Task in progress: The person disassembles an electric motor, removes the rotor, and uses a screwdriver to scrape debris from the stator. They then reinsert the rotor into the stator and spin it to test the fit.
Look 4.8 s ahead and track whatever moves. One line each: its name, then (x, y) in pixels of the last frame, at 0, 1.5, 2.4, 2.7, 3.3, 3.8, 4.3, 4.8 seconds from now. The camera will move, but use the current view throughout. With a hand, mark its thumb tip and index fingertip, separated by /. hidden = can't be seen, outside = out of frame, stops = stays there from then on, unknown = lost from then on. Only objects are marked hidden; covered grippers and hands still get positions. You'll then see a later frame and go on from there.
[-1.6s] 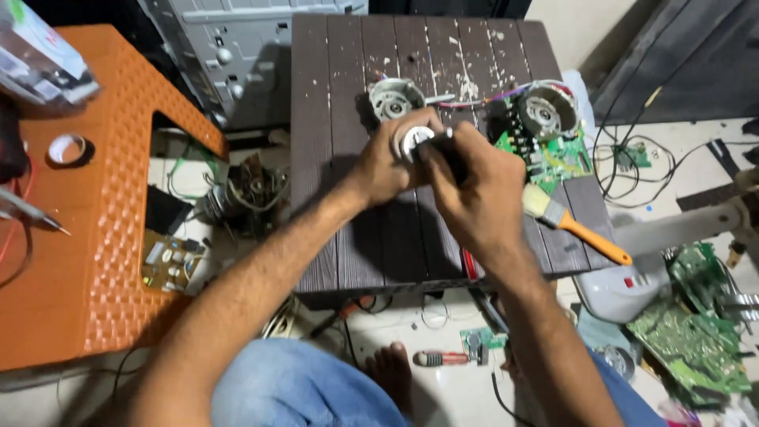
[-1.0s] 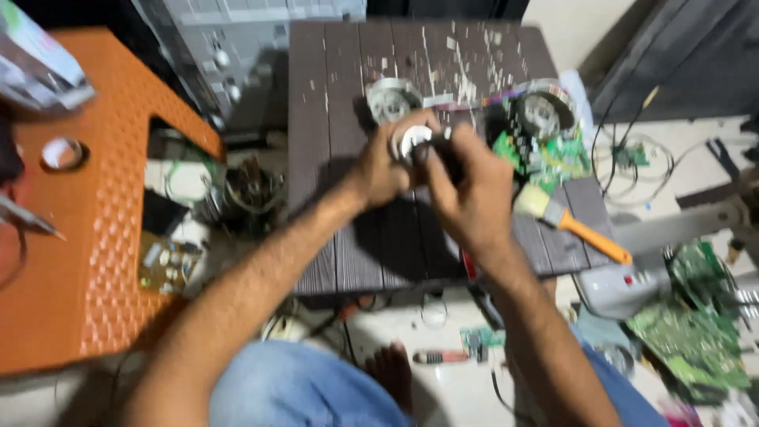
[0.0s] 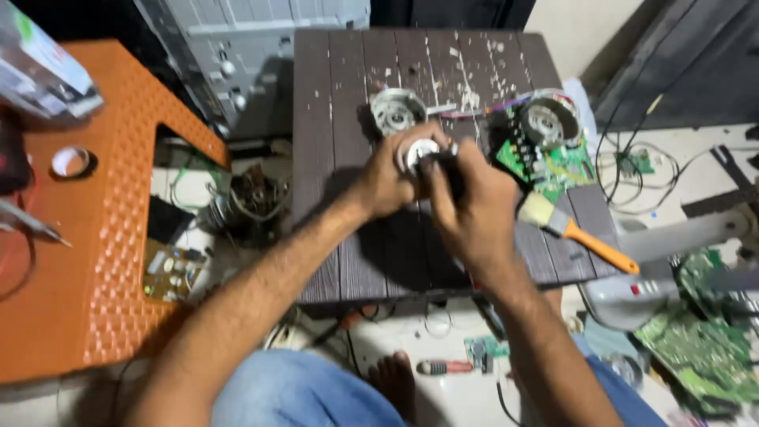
dark piece of sandpaper: (448, 170) (453, 173) (464, 176) (448, 170) (449, 170) (457, 175) (462, 168) (499, 195)
right hand: (438, 164)/(445, 177) (435, 169)/(445, 184) (441, 168)/(446, 187) (443, 161)/(450, 179) (442, 163)/(449, 181) (433, 170)/(445, 191) (441, 156)/(451, 181) (487, 211)/(494, 236)

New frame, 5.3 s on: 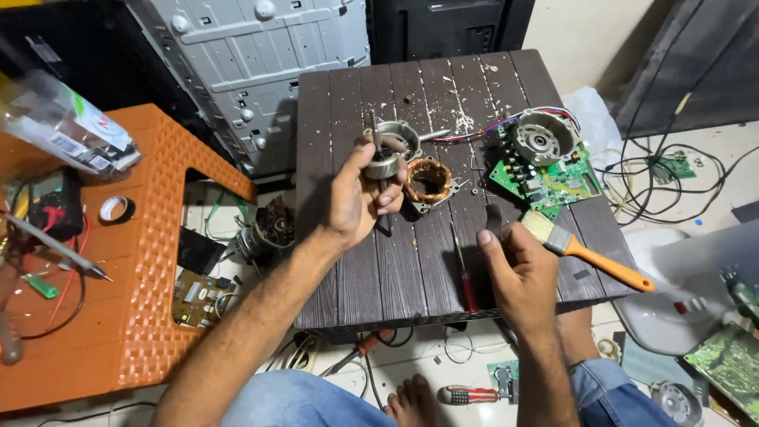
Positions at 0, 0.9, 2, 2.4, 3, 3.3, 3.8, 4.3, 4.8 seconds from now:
metal motor rotor with shaft: (382, 164) (362, 163) (423, 184) (449, 192) (445, 222) (441, 225) (444, 226) (441, 222) (443, 228)
dark piece of sandpaper: (493, 221) (494, 210) (526, 221) (480, 203) (471, 203) (469, 204) (479, 205) (475, 198) (450, 201)
left hand: (369, 144)/(399, 144) (344, 142)/(383, 145) (419, 171)/(423, 172) (440, 178)/(445, 187) (445, 242)/(467, 204) (452, 235)/(468, 219) (451, 233)/(469, 210) (446, 230)/(465, 199) (463, 252)/(462, 219)
right hand: (483, 237)/(486, 258) (486, 227)/(485, 230) (513, 227)/(512, 218) (470, 211)/(472, 204) (461, 221)/(457, 205) (468, 228)/(459, 189) (477, 218)/(485, 212) (495, 217)/(496, 203) (453, 204)/(463, 196)

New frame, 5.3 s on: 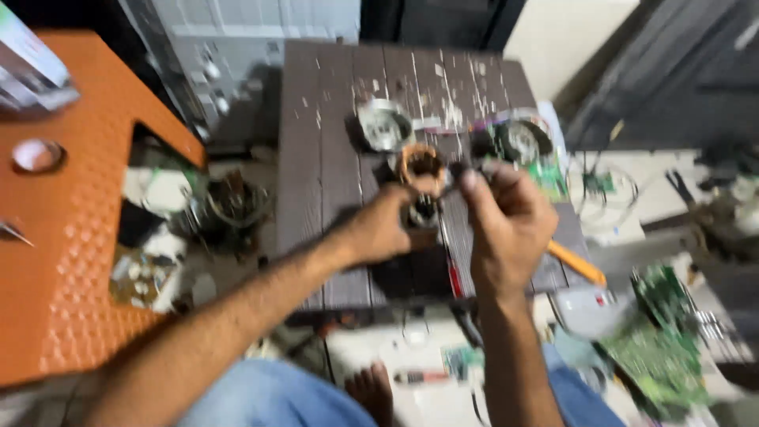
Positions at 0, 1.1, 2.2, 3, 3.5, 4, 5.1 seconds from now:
metal motor rotor with shaft: (423, 210) (416, 204) (416, 194) (414, 207) (421, 213) (418, 213) (410, 179)
dark piece of sandpaper: (465, 170) (436, 188) (436, 176) (434, 179) (456, 186) (451, 174) (554, 205)
left hand: (443, 237)/(444, 199) (442, 240)/(438, 202) (449, 225)/(432, 181) (438, 228)/(428, 206) (437, 231)/(433, 205) (437, 233)/(440, 205) (428, 198)/(430, 172)
right hand: (449, 181)/(461, 177) (425, 198)/(438, 192) (433, 191)/(437, 186) (430, 192)/(438, 185) (441, 193)/(450, 192) (448, 180)/(460, 187) (564, 221)/(542, 214)

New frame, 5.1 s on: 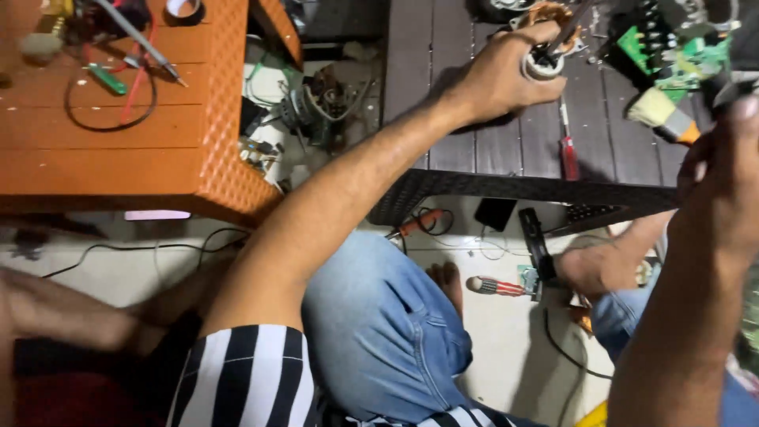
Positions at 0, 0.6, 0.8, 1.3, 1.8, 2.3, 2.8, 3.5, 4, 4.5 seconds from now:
metal motor rotor with shaft: (542, 63) (558, 13) outside outside outside outside outside outside outside outside
dark piece of sandpaper: (733, 93) (691, 60) (637, 45) (564, 81) stops
silver motor end cover with side pin: (504, 6) (504, 6) (504, 6) (504, 6) (504, 6) (504, 6) (497, 21) outside outside outside
left hand: (559, 87)/(570, 54) (575, 37)/outside outside outside outside outside outside outside outside outside
right hand: (745, 109)/(710, 106) (710, 71)/(704, 92) (665, 44)/(665, 39) outside outside outside outside outside outside outside

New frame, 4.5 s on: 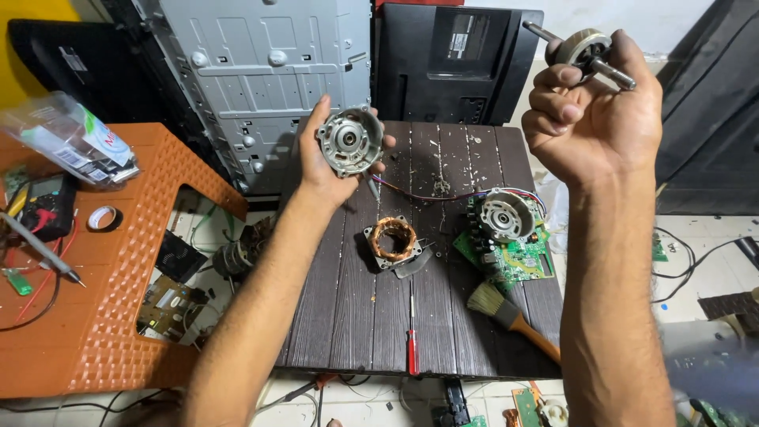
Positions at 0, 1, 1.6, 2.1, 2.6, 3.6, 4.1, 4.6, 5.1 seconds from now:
metal motor rotor with shaft: (584, 53) (569, 55) (566, 51) (456, 149) (457, 137) (430, 127) (391, 107) (411, 104) (396, 100)
silver motor end cover with side pin: (350, 140) (343, 135) (350, 125) (349, 120) (357, 113) (411, 109) (372, 100) (390, 91) (373, 88)
left hand: (322, 97)/(371, 113) (315, 96)/(369, 110) (317, 85)/(373, 96) (313, 79)/(372, 87) (315, 68)/(383, 78) (395, 89)/(406, 48) (336, 68)/(380, 57) (359, 65)/(397, 40) (323, 57)/(370, 27)
right hand: (625, 35)/(571, 44) (609, 36)/(560, 46) (607, 28)/(545, 40) (452, 181)/(440, 161) (451, 163)/(445, 136) (448, 105)/(440, 109) (437, 142)/(443, 145) (445, 112)/(439, 141) (417, 136)/(433, 134)

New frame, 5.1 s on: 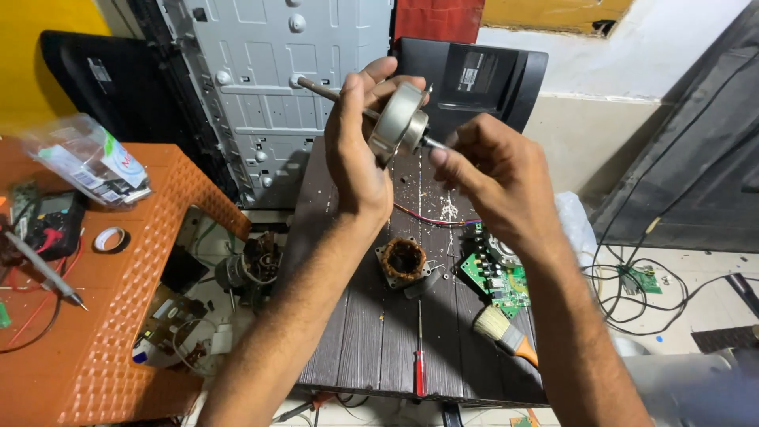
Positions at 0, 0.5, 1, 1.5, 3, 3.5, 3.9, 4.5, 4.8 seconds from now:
metal motor rotor with shaft: (414, 132) (405, 135) (407, 145) (399, 141) (415, 143) (405, 136) (402, 138) (491, 128) (437, 187)
silver motor end cover with side pin: (396, 121) (387, 123) (392, 131) (383, 128) (402, 124) (392, 120) (389, 122) (474, 114) (417, 187)
left hand: (350, 90)/(393, 64) (301, 93)/(372, 60) (295, 103)/(380, 73) (300, 89)/(380, 78) (353, 80)/(421, 72) (337, 83)/(383, 73) (330, 86)/(381, 75) (404, 102)/(430, 79) (441, 127)/(442, 20)
right hand: (432, 166)/(446, 164) (435, 148)/(434, 183) (412, 175)/(418, 175) (409, 176)/(418, 196) (438, 164)/(423, 195) (427, 167)/(423, 183) (429, 165)/(427, 187) (460, 144)/(477, 111) (430, 206)/(431, 167)

